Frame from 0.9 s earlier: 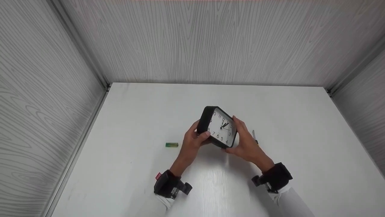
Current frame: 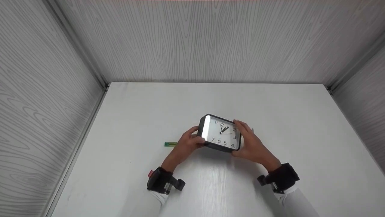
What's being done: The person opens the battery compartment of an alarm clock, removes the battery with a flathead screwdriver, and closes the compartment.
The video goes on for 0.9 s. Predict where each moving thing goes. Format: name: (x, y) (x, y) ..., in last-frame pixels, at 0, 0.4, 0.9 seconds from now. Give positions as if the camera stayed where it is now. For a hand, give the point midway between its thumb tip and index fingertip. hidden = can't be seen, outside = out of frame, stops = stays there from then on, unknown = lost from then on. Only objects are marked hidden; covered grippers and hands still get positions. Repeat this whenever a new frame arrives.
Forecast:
black rectangular alarm clock: (220, 133) (219, 138) (218, 141)

